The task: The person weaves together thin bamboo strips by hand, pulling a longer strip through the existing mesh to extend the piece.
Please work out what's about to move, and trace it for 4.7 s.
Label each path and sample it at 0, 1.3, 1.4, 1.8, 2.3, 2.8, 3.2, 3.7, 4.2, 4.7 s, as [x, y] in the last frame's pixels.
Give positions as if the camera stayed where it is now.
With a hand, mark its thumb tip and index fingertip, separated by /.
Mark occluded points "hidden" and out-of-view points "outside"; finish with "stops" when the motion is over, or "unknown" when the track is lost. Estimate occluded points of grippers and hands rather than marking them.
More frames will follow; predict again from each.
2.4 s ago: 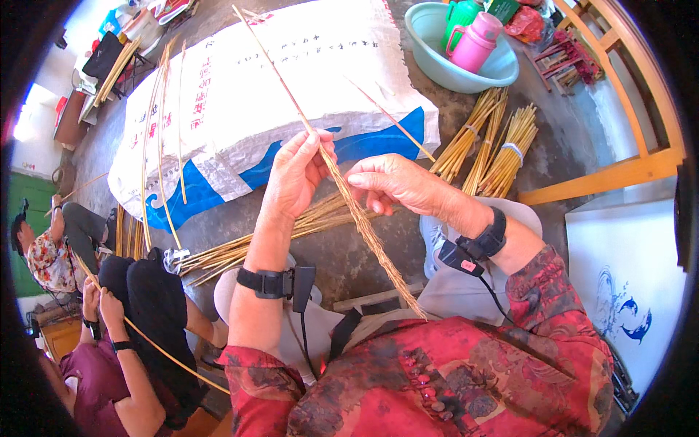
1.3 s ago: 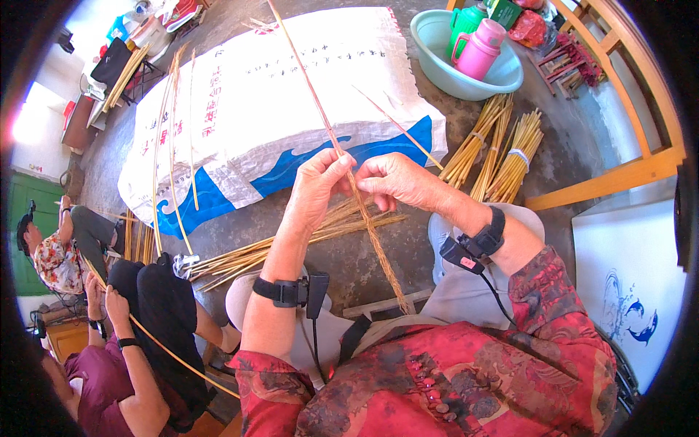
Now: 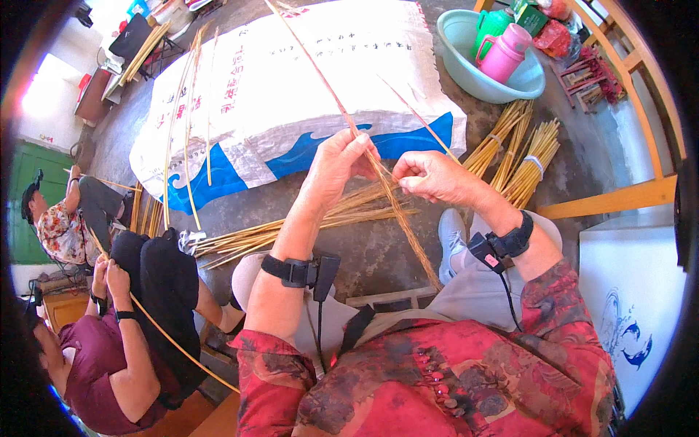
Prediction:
left hand: [364, 135]/[371, 148] [371, 132]/[367, 143] [367, 127]/[363, 139] [369, 125]/[365, 138] [371, 130]/[380, 138] [359, 129]/[372, 130] [362, 129]/[375, 130] [363, 130]/[368, 136] [348, 119]/[354, 131] [355, 121]/[358, 135]
right hand: [404, 184]/[399, 184] [383, 179]/[379, 180] [381, 181]/[378, 181] [377, 181]/[380, 178] [391, 176]/[386, 177] [392, 169]/[389, 172] [388, 169]/[387, 175] [394, 181]/[386, 176] [402, 164]/[397, 169] [395, 177]/[392, 178]

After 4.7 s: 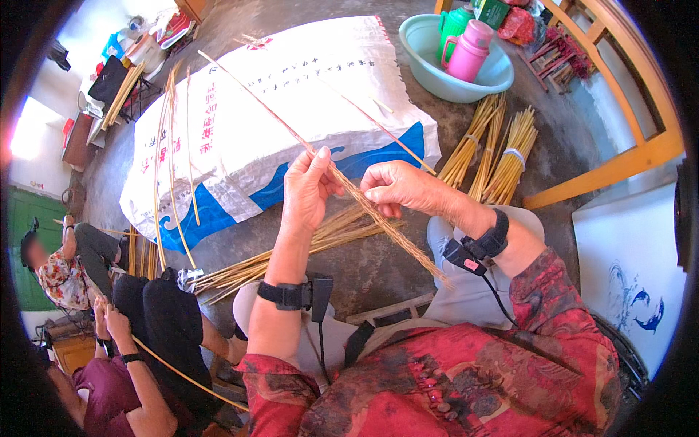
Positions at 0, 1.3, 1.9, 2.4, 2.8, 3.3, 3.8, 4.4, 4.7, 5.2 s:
long dried stalk with a feathery seed head: [325, 164] [318, 152] [321, 160] [324, 152] [326, 152] [331, 154] [340, 168] [333, 161] [336, 156] [324, 156]
left hand: [322, 149]/[327, 162] [340, 165]/[343, 167] [320, 153]/[327, 157] [341, 161]/[342, 164] [344, 163]/[345, 166] [345, 163]/[346, 168] [339, 158]/[342, 166] [341, 160]/[341, 167] [353, 164]/[348, 172] [337, 158]/[336, 165]
right hand: [367, 198]/[365, 198] [359, 184]/[357, 177] [378, 179]/[372, 185] [363, 184]/[364, 186] [365, 186]/[363, 191] [368, 194]/[365, 191] [366, 186]/[359, 184] [368, 191]/[365, 190] [368, 194]/[370, 191] [373, 198]/[368, 193]

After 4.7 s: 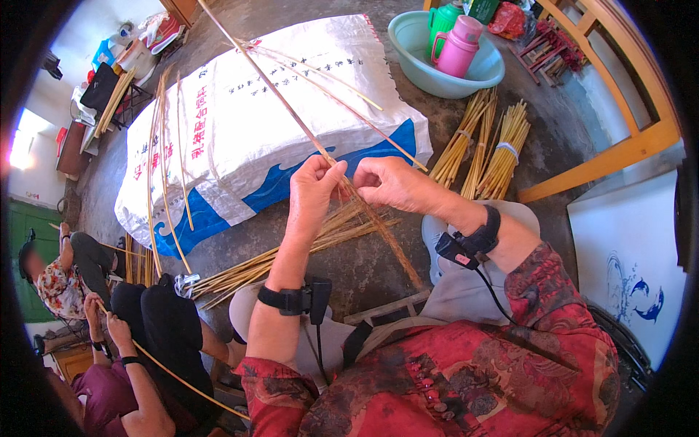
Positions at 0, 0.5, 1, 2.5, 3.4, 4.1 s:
left hand: [344, 163]/[339, 171] [328, 158]/[327, 165] [316, 152]/[324, 158] [331, 162]/[340, 158] [320, 159]/[330, 153] [334, 169]/[337, 162]
right hand: [360, 193]/[362, 190] [366, 197]/[360, 192] [381, 193]/[376, 195] [369, 191]/[370, 191] [370, 193]/[367, 200] [364, 200]/[364, 205]

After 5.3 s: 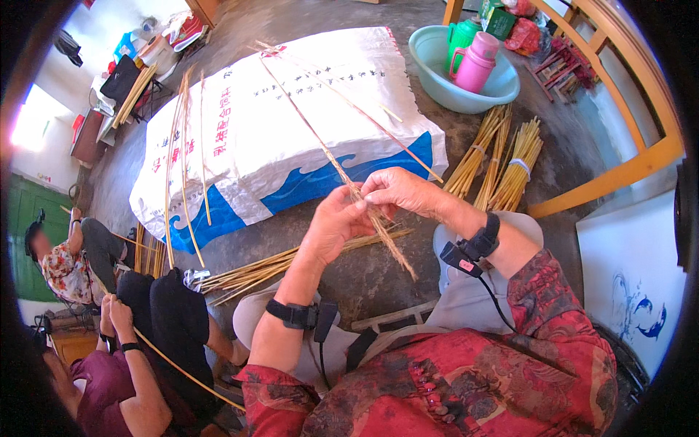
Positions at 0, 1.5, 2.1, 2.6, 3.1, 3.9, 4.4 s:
left hand: [365, 201]/[366, 187] [373, 193]/[377, 193] [378, 203]/[378, 202] [333, 171]/[345, 170] [340, 170]/[342, 177] [335, 169]/[344, 171] [328, 168]/[338, 167]
right hand: [367, 199]/[366, 202] [384, 189]/[383, 193] [380, 196]/[384, 193] [383, 208]/[378, 211] [381, 219]/[374, 225] [377, 217]/[375, 222] [379, 217]/[372, 216]

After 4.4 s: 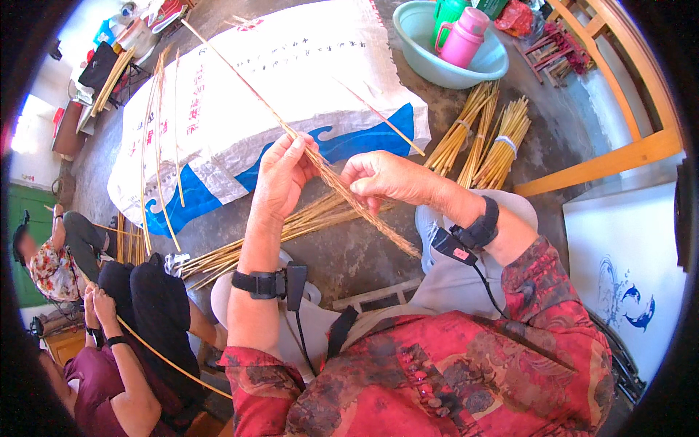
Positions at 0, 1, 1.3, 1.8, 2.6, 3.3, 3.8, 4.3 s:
long dried stalk with a feathery seed head: [303, 144] [295, 137] [283, 142] [290, 142] [289, 142] [279, 143] [270, 146] [267, 142]
left hand: [299, 140]/[310, 139] [295, 138]/[307, 133] [285, 137]/[295, 138] [287, 136]/[301, 131] [292, 139]/[305, 136] [270, 135]/[285, 126] [256, 133]/[265, 129] [260, 132]/[264, 139]

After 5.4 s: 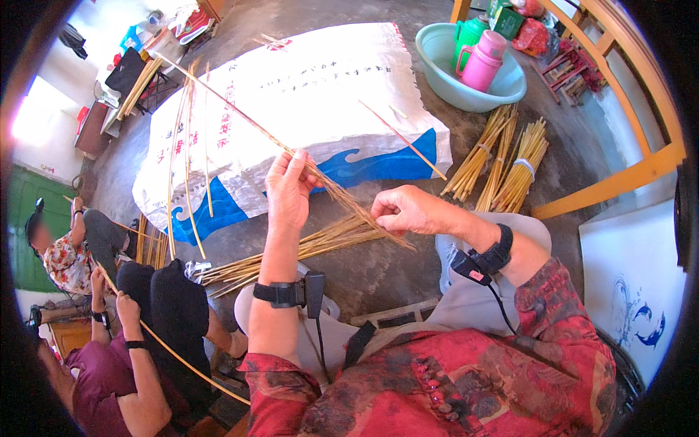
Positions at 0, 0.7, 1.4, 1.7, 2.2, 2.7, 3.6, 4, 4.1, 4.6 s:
long dried stalk with a feathery seed head: [299, 158] [289, 158] [300, 159] [299, 160] [300, 164] [301, 162] [279, 152] [294, 148] [300, 149] [327, 155]
left hand: [299, 153]/[305, 155] [286, 151]/[293, 156] [297, 149]/[300, 161] [299, 150]/[300, 162] [300, 151]/[300, 164] [299, 152]/[301, 163] [286, 156]/[300, 151] [295, 155]/[311, 144] [300, 152]/[317, 141] [337, 166]/[345, 160]
right hand: [383, 224]/[379, 221] [393, 222]/[386, 217] [377, 217]/[373, 215] [374, 222]/[371, 222] [368, 225]/[367, 228] [367, 232]/[363, 234] [383, 245]/[380, 244] [378, 211]/[377, 213] [365, 205]/[362, 208] [354, 210]/[357, 217]

